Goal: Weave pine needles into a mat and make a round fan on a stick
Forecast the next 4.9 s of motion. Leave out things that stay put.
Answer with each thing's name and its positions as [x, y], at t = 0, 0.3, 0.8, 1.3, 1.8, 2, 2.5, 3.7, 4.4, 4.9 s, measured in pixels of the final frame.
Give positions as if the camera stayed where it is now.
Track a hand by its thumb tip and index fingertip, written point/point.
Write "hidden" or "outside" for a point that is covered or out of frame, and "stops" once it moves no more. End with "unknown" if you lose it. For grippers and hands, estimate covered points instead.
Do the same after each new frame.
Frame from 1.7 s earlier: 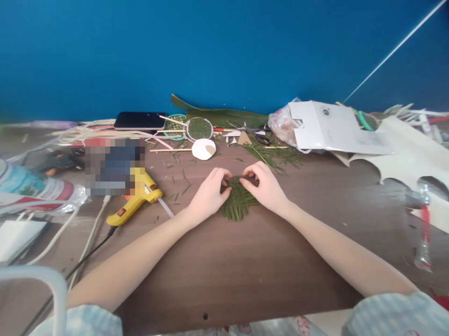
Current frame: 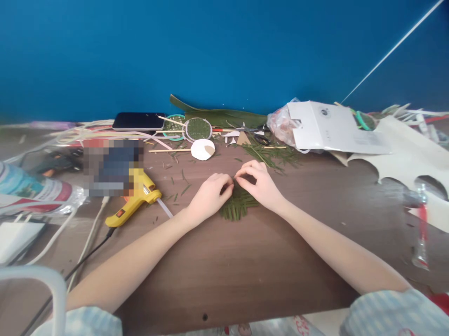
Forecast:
left hand: [230, 186]/[231, 191] [230, 187]/[231, 190] [230, 187]/[231, 190] [230, 186]/[231, 190] [229, 187]/[230, 191] [229, 187]/[230, 190] [230, 187]/[231, 190] [229, 190]/[234, 181] [228, 190]/[236, 186] [227, 191]/[235, 186]
right hand: [238, 179]/[237, 181] [239, 186]/[234, 180] [240, 186]/[235, 179] [239, 182]/[237, 182] [240, 182]/[240, 183] [242, 182]/[243, 184] [244, 187]/[244, 189] [246, 184]/[239, 181] [250, 186]/[247, 184] [242, 183]/[241, 186]

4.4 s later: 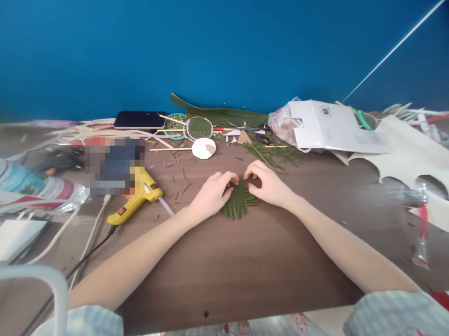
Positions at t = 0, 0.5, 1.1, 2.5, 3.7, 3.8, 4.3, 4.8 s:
right hand: [251, 185]/[248, 183] [243, 181]/[242, 185] [239, 181]/[239, 182] [248, 177]/[244, 176] [241, 188]/[245, 190] [242, 185]/[245, 186] [242, 185]/[243, 184] [241, 185]/[243, 188]

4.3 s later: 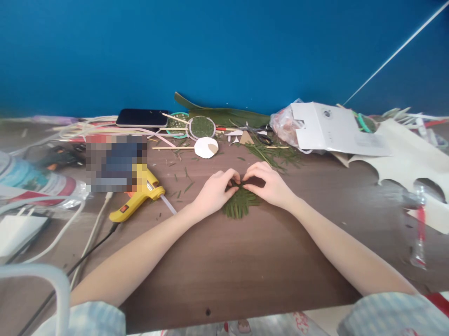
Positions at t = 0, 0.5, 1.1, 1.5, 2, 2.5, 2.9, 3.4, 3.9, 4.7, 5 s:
left hand: [234, 188]/[238, 184] [234, 188]/[238, 185] [234, 189]/[236, 182] [229, 185]/[235, 179] [227, 184]/[224, 176] [229, 185]/[226, 178] [229, 184]/[226, 179] [226, 190]/[238, 194] [223, 191]/[235, 193] [230, 202]/[234, 204] [229, 202]/[233, 205]
right hand: [244, 185]/[245, 183] [243, 184]/[245, 187] [247, 181]/[246, 179] [245, 184]/[245, 181] [246, 183]/[244, 178] [246, 183]/[243, 181] [246, 182]/[244, 181] [269, 164]/[263, 162] [263, 164]/[261, 159] stops

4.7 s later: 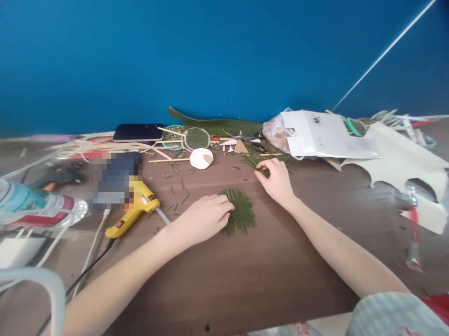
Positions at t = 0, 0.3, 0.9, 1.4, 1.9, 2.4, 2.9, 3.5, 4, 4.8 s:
thin green needle strip: [255, 167] [257, 167] [250, 164] [235, 169] [227, 182] [226, 185] [227, 185] [252, 165] stops
thin green needle strip: hidden hidden hidden hidden hidden hidden hidden hidden [244, 141] [234, 176]
left hand: [227, 213]/[231, 214] [225, 213]/[230, 215] [214, 178]/[219, 179] [218, 164]/[220, 168] [227, 180]/[225, 181] [230, 182]/[226, 190] [225, 184]/[223, 188] [214, 169]/[216, 173] [213, 169]/[215, 173] [225, 183]/[225, 188]
right hand: [259, 172]/[257, 170] [258, 172]/[259, 168] [255, 165]/[256, 168] [244, 175]/[239, 172] [237, 183]/[232, 183] [233, 185]/[228, 187] [233, 185]/[232, 186] [260, 149]/[254, 149] [248, 140]/[247, 141] [241, 162]/[235, 162]

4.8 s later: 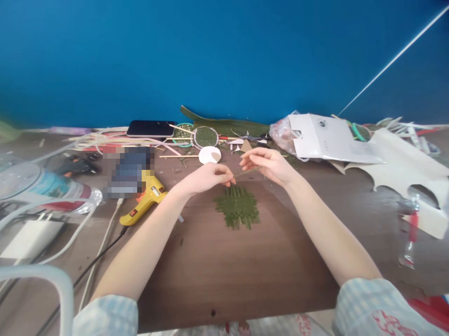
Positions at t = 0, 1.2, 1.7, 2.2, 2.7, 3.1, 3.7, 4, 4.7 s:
thin green needle strip: [243, 173] [242, 183] [243, 190] [237, 193] [235, 193] [235, 193] [235, 190] [236, 189] [232, 193]
left hand: [234, 179]/[233, 184] [225, 199]/[223, 189] [226, 199]/[223, 190] [226, 199]/[223, 191] [226, 191]/[225, 187] [224, 189]/[227, 190] [237, 193]/[232, 195] [237, 182]/[230, 196] [225, 191]/[225, 200]
right hand: [250, 159]/[244, 159] [252, 184]/[254, 187] [252, 191]/[255, 193] [243, 192]/[246, 195] [243, 192]/[245, 193] [243, 192]/[245, 191] [234, 182]/[227, 178] [233, 175]/[230, 176] [237, 192]/[233, 187]

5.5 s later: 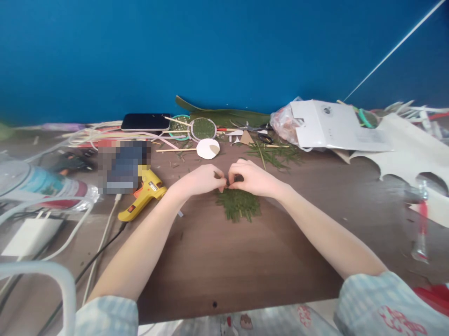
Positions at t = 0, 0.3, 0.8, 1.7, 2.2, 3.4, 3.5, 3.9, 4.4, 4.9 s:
left hand: [223, 183]/[223, 193] [224, 182]/[223, 192] [226, 185]/[228, 189] [224, 196]/[226, 185] [224, 196]/[226, 188] [227, 182]/[230, 177] [229, 182]/[231, 180] [229, 183]/[232, 184] stops
right hand: [229, 186]/[233, 186] [230, 189]/[233, 188] [231, 182]/[237, 178] [238, 186]/[238, 183] [240, 187]/[240, 187] stops

